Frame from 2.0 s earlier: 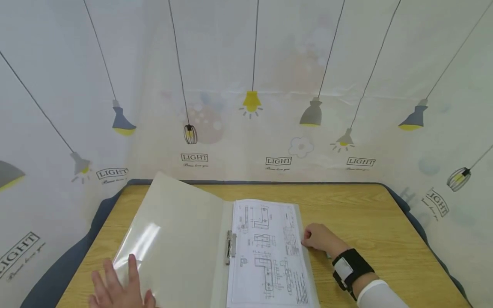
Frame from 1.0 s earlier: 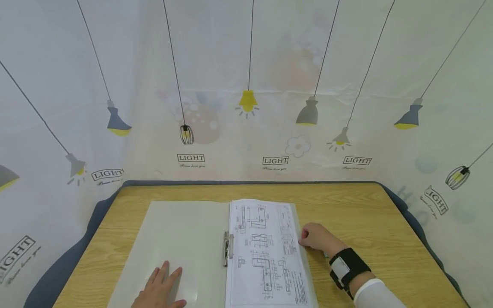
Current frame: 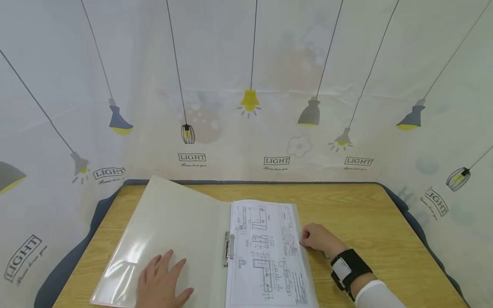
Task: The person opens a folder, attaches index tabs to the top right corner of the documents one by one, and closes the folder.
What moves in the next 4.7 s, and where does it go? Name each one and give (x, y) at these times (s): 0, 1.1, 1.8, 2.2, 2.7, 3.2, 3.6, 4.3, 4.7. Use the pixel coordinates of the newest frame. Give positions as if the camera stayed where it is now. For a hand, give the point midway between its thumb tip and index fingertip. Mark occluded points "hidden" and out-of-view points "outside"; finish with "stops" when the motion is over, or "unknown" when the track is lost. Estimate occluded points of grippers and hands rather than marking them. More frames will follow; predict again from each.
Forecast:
left hand: (193, 270) (272, 236) (238, 227) (237, 230) stops
right hand: (301, 238) (301, 237) (301, 238) (301, 238) (301, 237) (301, 236) (301, 235) (322, 243) (322, 243)

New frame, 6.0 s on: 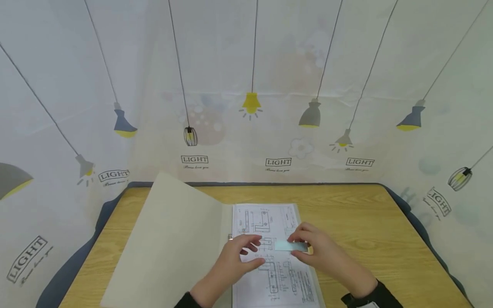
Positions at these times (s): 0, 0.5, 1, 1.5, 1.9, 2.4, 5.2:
light blue index tab pad: (291, 246) (272, 261) (268, 261) (268, 265) (267, 264) (268, 265) hidden
left hand: (264, 242) (264, 259) stops
right hand: (288, 244) (270, 259) (272, 258) (272, 256) (273, 257) (272, 254) (286, 229)

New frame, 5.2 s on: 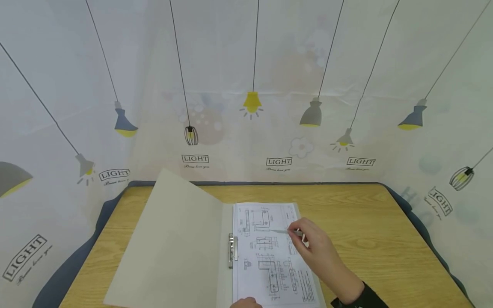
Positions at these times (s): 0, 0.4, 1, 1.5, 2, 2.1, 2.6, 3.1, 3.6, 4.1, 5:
light blue index tab: (287, 232) (286, 231) (292, 228) (292, 228) (292, 226) (293, 226) (300, 216) (302, 202) (294, 209) (294, 211) (293, 214)
right hand: (287, 229) (287, 229) (292, 225) (292, 226) (292, 228) (292, 227) (301, 212) (297, 199) (293, 203) stops

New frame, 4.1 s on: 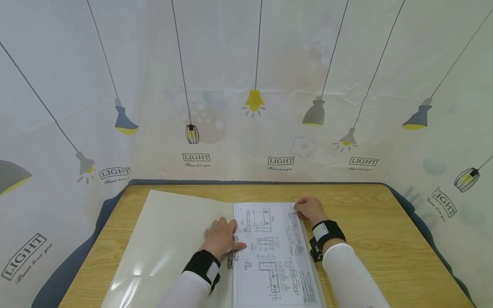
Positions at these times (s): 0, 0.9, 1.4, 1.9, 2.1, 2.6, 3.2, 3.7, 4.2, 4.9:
left hand: (241, 235) (241, 235) (242, 235) (241, 235) (241, 235) (242, 235) (241, 235) (241, 234) (258, 225) (293, 220)
right hand: (294, 205) (294, 207) (294, 207) (297, 205) (296, 206) (298, 209) (300, 212) stops

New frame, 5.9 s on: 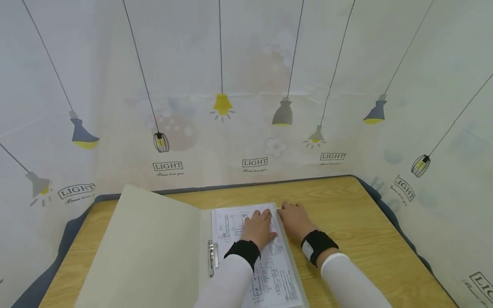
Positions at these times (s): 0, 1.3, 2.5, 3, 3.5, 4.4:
left hand: (273, 220) (227, 230) (218, 241) (218, 242) (218, 242) (255, 263)
right hand: (278, 212) (290, 212) (289, 211) (287, 212) (287, 238) (287, 239)

